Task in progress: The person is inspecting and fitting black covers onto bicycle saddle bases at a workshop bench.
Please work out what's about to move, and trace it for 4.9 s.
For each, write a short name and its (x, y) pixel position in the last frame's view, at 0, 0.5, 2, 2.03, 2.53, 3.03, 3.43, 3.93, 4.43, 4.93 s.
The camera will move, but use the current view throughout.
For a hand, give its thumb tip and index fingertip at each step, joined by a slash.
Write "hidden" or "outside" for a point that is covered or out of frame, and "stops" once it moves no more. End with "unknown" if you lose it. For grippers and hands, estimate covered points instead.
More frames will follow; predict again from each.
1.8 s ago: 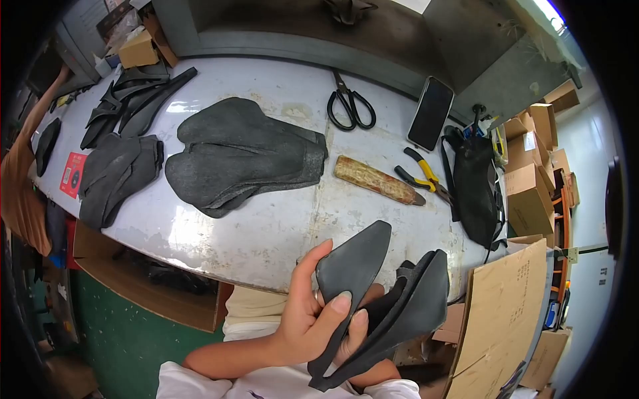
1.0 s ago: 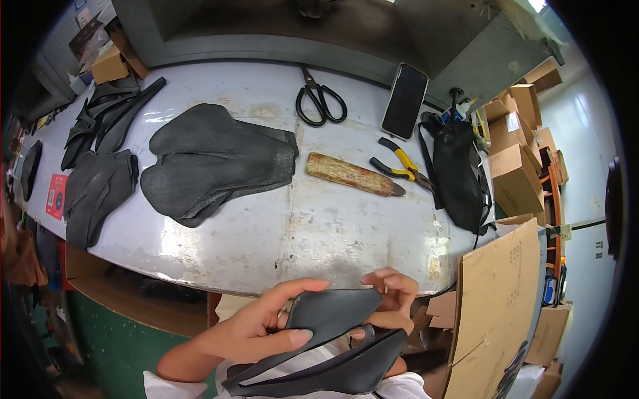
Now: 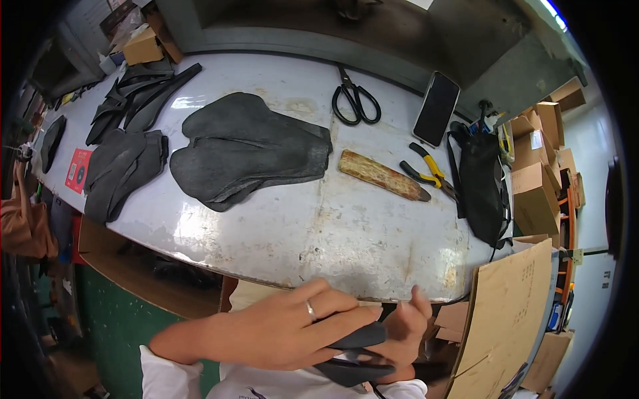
black saddle base with cover: (351, 354) (336, 369) (334, 263) (344, 275) (355, 323) (350, 347) (352, 351) (354, 355) (359, 346) (369, 339)
left hand: (338, 349)/(374, 311) (337, 358)/(355, 332) (210, 298)/(245, 285) (184, 306)/(245, 296) (296, 331)/(318, 289) (345, 347)/(376, 311) (339, 343)/(367, 321) (343, 347)/(377, 325) (303, 331)/(359, 318) (349, 343)/(379, 310)
right hand: (349, 348)/(361, 336) (347, 366)/(363, 355) (405, 285)/(384, 294) (407, 282)/(383, 293) (368, 315)/(359, 305) (383, 329)/(367, 331) (394, 332)/(369, 332) (358, 338)/(362, 326) (355, 331)/(360, 329) (367, 330)/(367, 310)

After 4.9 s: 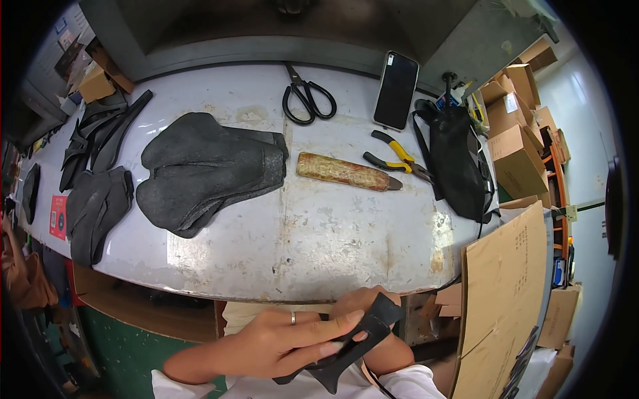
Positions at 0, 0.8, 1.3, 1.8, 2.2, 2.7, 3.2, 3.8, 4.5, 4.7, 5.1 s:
black saddle base with cover: (351, 344) (347, 333) (350, 324) (345, 322) (348, 325) (333, 292) (340, 303) (306, 257) (277, 244) stops
left hand: (330, 352)/(353, 316) (311, 349)/(332, 312) (310, 355)/(323, 308) (304, 345)/(314, 310) (309, 351)/(321, 313) (300, 333)/(292, 281) (312, 340)/(308, 290) (282, 296)/(241, 243) (269, 295)/(227, 248) (267, 288)/(233, 241) (268, 297)/(237, 255)
right hand: (349, 334)/(347, 314) (353, 318)/(323, 326) (347, 342)/(334, 309) (321, 349)/(302, 330) (332, 351)/(309, 331) (312, 352)/(297, 295) (321, 341)/(316, 265) (324, 328)/(322, 355) (333, 349)/(316, 338) (336, 379)/(327, 320) (327, 327)/(344, 282)

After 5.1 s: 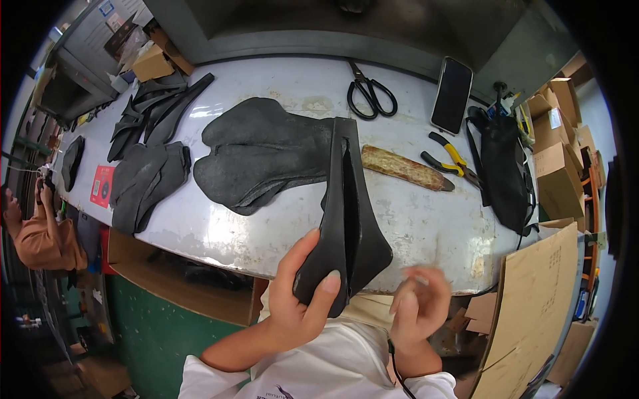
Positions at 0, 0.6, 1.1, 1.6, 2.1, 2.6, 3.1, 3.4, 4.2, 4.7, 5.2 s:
black saddle base with cover: (345, 224) (244, 271) (297, 274) (297, 285) (287, 299) (287, 306) (327, 293) (330, 301) (284, 310) (287, 314) (309, 329)
left hand: (326, 278)/(302, 233) (256, 267)/(273, 237) (323, 286)/(331, 273) (335, 311)/(328, 262) (349, 321)/(353, 262) (339, 337)/(350, 306) (333, 341)/(326, 327) (335, 365)/(353, 335) (264, 269)/(324, 250) (271, 260)/(330, 279) (287, 286)/(339, 270)
right hand: (376, 315)/(398, 272) (352, 348)/(367, 326) (354, 332)/(358, 290) (338, 326)/(363, 287) (366, 291)/(365, 298) (356, 289)/(358, 300) (357, 300)/(371, 310) (353, 314)/(345, 322) (332, 311)/(334, 324) (346, 313)/(347, 313) (347, 290)/(365, 290)

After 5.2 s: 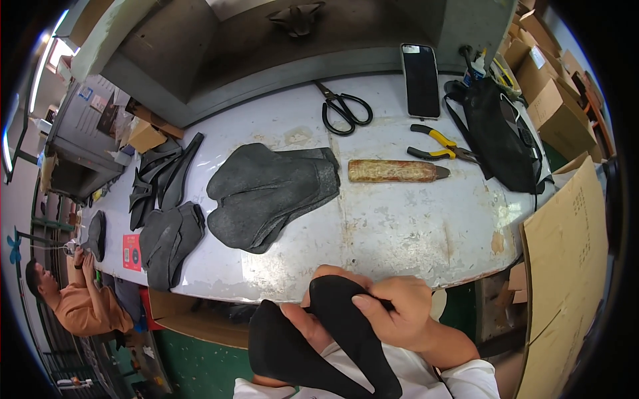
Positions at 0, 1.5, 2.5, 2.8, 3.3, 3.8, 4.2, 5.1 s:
black saddle base with cover: (324, 344) (335, 321) (288, 305) (285, 263) (356, 331) (364, 340) (371, 337) (266, 43)
left hand: (296, 309)/(347, 286) (303, 291)/(352, 276) (345, 314)/(348, 303) (323, 306)/(327, 273) (344, 297)/(363, 296) (361, 288)/(366, 293) (365, 287)/(369, 288) (275, 46)/(269, 34)
right hand: (353, 303)/(372, 299) (381, 328)/(376, 345) (364, 312)/(378, 291) (377, 322)/(399, 286) (390, 277)/(398, 248) (380, 290)/(390, 257) (384, 288)/(393, 300) (439, 264)/(437, 275)

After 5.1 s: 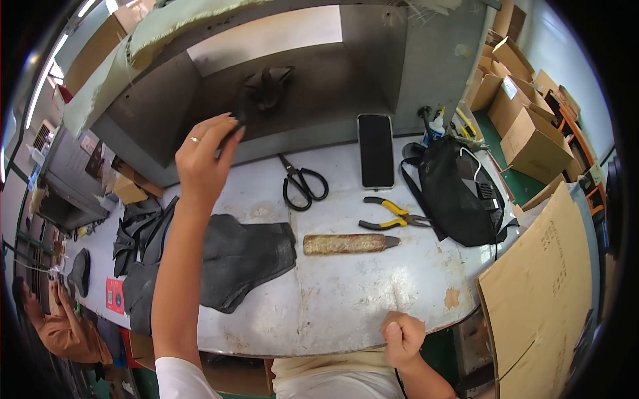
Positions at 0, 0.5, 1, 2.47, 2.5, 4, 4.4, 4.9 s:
black saddle base with cover: (238, 118) (211, 119) stops
black saddle base with cover: (268, 87) (282, 88) (244, 241) (320, 393) (321, 392) (300, 368) (310, 375) (325, 372)
left hand: (238, 138)/(232, 128) (306, 125)/(293, 110) (180, 236)/(154, 219) (315, 373)/(319, 361) (314, 371)/(318, 359) (269, 338)/(271, 331) (284, 353)/(288, 337) (318, 362)/(318, 368)
right hand: (388, 325)/(388, 333) (381, 329)/(385, 335) (385, 320)/(386, 327) (324, 350)/(326, 362) (326, 348)/(329, 361) outside/(366, 397) (357, 377)/(351, 380) (333, 377)/(334, 365)

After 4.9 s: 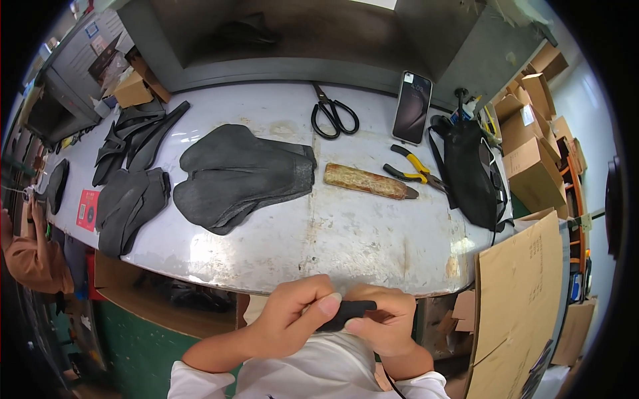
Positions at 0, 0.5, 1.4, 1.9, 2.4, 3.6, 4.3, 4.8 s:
black saddle base with cover: (344, 312) (317, 333) (304, 290) (318, 269) (251, 268) (278, 318) (284, 311) (293, 312)
left hand: (334, 301)/(328, 310) (337, 302)/(324, 318) (325, 294)/(306, 276) (332, 325)/(338, 319) (313, 310)/(310, 287) (312, 314)/(314, 296) (305, 287)/(317, 289) (302, 288)/(310, 276)
right hand: (343, 322)/(346, 309) (362, 300)/(352, 288) (336, 310)/(321, 279) (343, 298)/(333, 266) (352, 288)/(399, 248) (351, 281)/(339, 307) (337, 293)/(337, 314) (353, 296)/(345, 310)

